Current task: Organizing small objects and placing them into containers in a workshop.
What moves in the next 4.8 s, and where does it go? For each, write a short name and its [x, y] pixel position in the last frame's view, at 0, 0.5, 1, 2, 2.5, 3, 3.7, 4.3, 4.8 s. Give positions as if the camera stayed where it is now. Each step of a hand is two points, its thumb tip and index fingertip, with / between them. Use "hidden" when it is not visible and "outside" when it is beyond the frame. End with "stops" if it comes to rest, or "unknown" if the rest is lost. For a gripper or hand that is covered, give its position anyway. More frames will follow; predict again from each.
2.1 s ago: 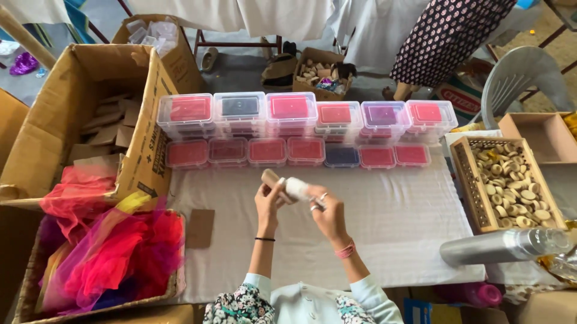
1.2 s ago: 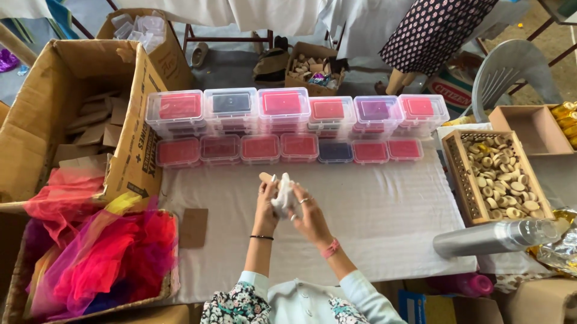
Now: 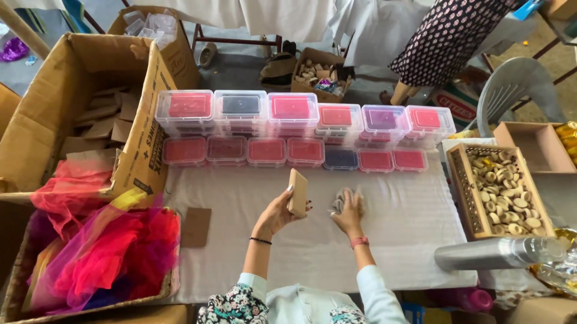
wooden block: [298, 193] [306, 196] [304, 199] [298, 208] stops
red mesh fabric piece: [70, 189] [70, 189] [70, 189] [70, 189] [70, 189] [57, 196] [300, 219] [294, 201] [286, 206]
left hand: [287, 188]/[302, 190] [299, 195]/[313, 200] [297, 198]/[310, 204] [173, 219]/[152, 214] [88, 241]/[54, 236] [37, 215]/[32, 218] [306, 238]/[311, 231] [251, 196]/[279, 197] [264, 217]/[267, 215]
right hand: [327, 212]/[344, 186] [298, 223]/[312, 174] [294, 225]/[309, 177] [285, 225]/[306, 187] [296, 244]/[304, 217] [311, 257]/[315, 234] [305, 244]/[303, 192] [315, 200]/[316, 201] [320, 207]/[322, 205]

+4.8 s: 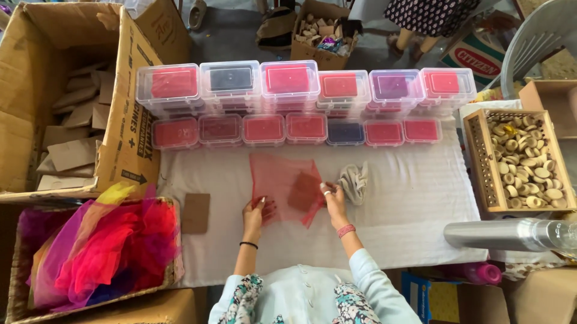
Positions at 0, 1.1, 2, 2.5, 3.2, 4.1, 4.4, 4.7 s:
wooden block: [304, 193] [321, 209] [331, 211] [299, 183] [337, 209] [337, 199] [325, 200] [343, 210]
red mesh fabric piece: [285, 186] [275, 190] [277, 191] [273, 191] [312, 184] [302, 190] [299, 190] [303, 187]
left hand: [263, 199]/[266, 197] [289, 221]/[272, 199] [262, 208]/[243, 202] [251, 203]/[243, 188] [298, 207]/[274, 202] [278, 225]/[274, 221] [277, 220]/[266, 201] [309, 225]/[310, 222]
right hand: [321, 187]/[324, 184] [307, 226]/[335, 191] [336, 228]/[332, 198] [295, 190]/[297, 178] [334, 213]/[341, 201] [337, 209]/[331, 187] [330, 209]/[319, 190] [346, 222]/[337, 200]

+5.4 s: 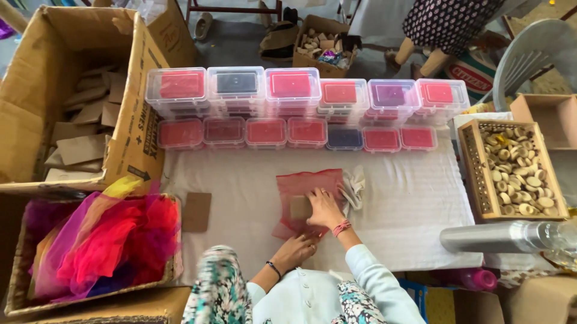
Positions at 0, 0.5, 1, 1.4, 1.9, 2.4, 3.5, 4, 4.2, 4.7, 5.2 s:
wooden block: [302, 207] [313, 212] [313, 212] [313, 212] [313, 212] [313, 212] [312, 213] [311, 216] [309, 215] [314, 214] [314, 212]
red mesh fabric piece: [307, 196] [312, 204] [312, 211] [313, 210] [312, 203] [310, 197] [310, 207] [309, 209] [307, 209] [307, 200] [312, 194]
left hand: [306, 254]/[312, 250] [294, 228]/[287, 217] [275, 244]/[277, 247] [279, 241]/[283, 250] [292, 211]/[291, 205] [305, 223]/[313, 203] [312, 225]/[302, 204] [311, 228]/[301, 205] [308, 231]/[302, 213] [315, 231]/[311, 206] [310, 226]/[310, 201]
right hand: [308, 220]/[306, 192] [315, 239]/[324, 209] [331, 247]/[332, 243] [332, 236]/[332, 232] [327, 205]/[329, 205] [330, 196]/[333, 188] [314, 225]/[315, 213] [318, 228]/[313, 216] [316, 227]/[314, 216] [335, 193]/[334, 190] [319, 226]/[315, 202]

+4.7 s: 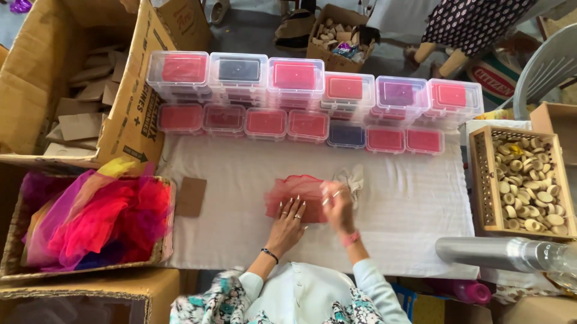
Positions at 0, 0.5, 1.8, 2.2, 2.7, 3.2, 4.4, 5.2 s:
red mesh fabric piece: [298, 196] [305, 190] [305, 200] [301, 198] [291, 195] [300, 207] [297, 211] [297, 213]
left hand: [305, 228]/[303, 203] [301, 222]/[302, 197] [296, 220]/[305, 200] [298, 214]/[307, 197] [297, 216]/[299, 198] [293, 219]/[282, 196] [292, 224]/[298, 203] [293, 224]/[300, 207]
right hand: [326, 191]/[325, 187] [308, 223]/[307, 199] [317, 228]/[318, 201] [310, 193]/[320, 167] [311, 205]/[311, 198] [307, 223]/[304, 208] [304, 226]/[303, 216] [305, 227]/[303, 219]

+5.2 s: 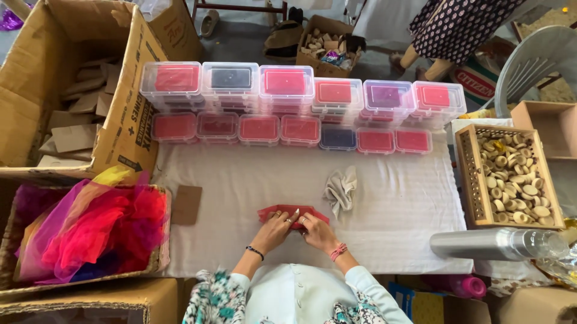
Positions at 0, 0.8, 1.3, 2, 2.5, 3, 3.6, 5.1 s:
wooden block: [296, 220] [294, 203] [292, 202] [290, 203] [288, 204] [285, 201] [281, 210] [285, 213]
red mesh fabric piece: [294, 216] [294, 199] [292, 201] [289, 202] [287, 203] [280, 199] [277, 206] [284, 212]
left hand: [290, 228]/[297, 210] [280, 199]/[284, 195] [279, 201]/[281, 197] [276, 213]/[278, 210] [278, 210]/[275, 210] [280, 199]/[282, 195] [264, 195]/[267, 190] [273, 207]/[279, 201]
right hand: [302, 229]/[299, 221] [310, 201]/[305, 196] [304, 217]/[305, 203] [307, 215]/[302, 200] [307, 218]/[290, 205] [297, 221]/[285, 205] [288, 230]/[279, 214] [288, 232]/[283, 217]

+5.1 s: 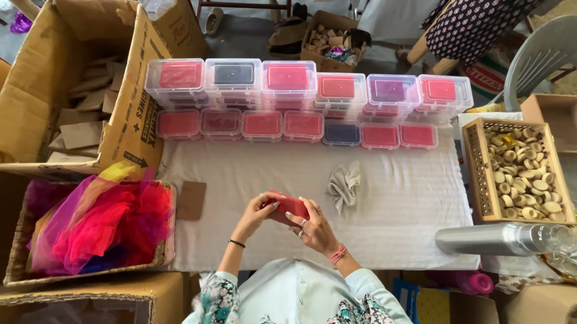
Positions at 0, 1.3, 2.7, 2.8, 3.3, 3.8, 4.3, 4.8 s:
wooden block: [288, 210] [279, 203] [287, 208] [288, 209] [293, 208] stops
red mesh fabric piece: [288, 209] [283, 201] [291, 208] [291, 208] [295, 206] [299, 207] [295, 201] [298, 202]
left hand: [277, 204]/[282, 198] [266, 197]/[270, 192] [275, 205]/[275, 196] [278, 206]/[277, 197] [285, 207]/[281, 199] [289, 208]/[285, 201] [282, 207]/[276, 198] [290, 211]/[281, 200]
right hand: [292, 229]/[286, 214] [292, 218]/[304, 190] [315, 206]/[318, 191] [317, 206]/[313, 199] [320, 197]/[319, 192] [314, 200]/[321, 195] [330, 196]/[327, 195] [314, 198]/[314, 197]

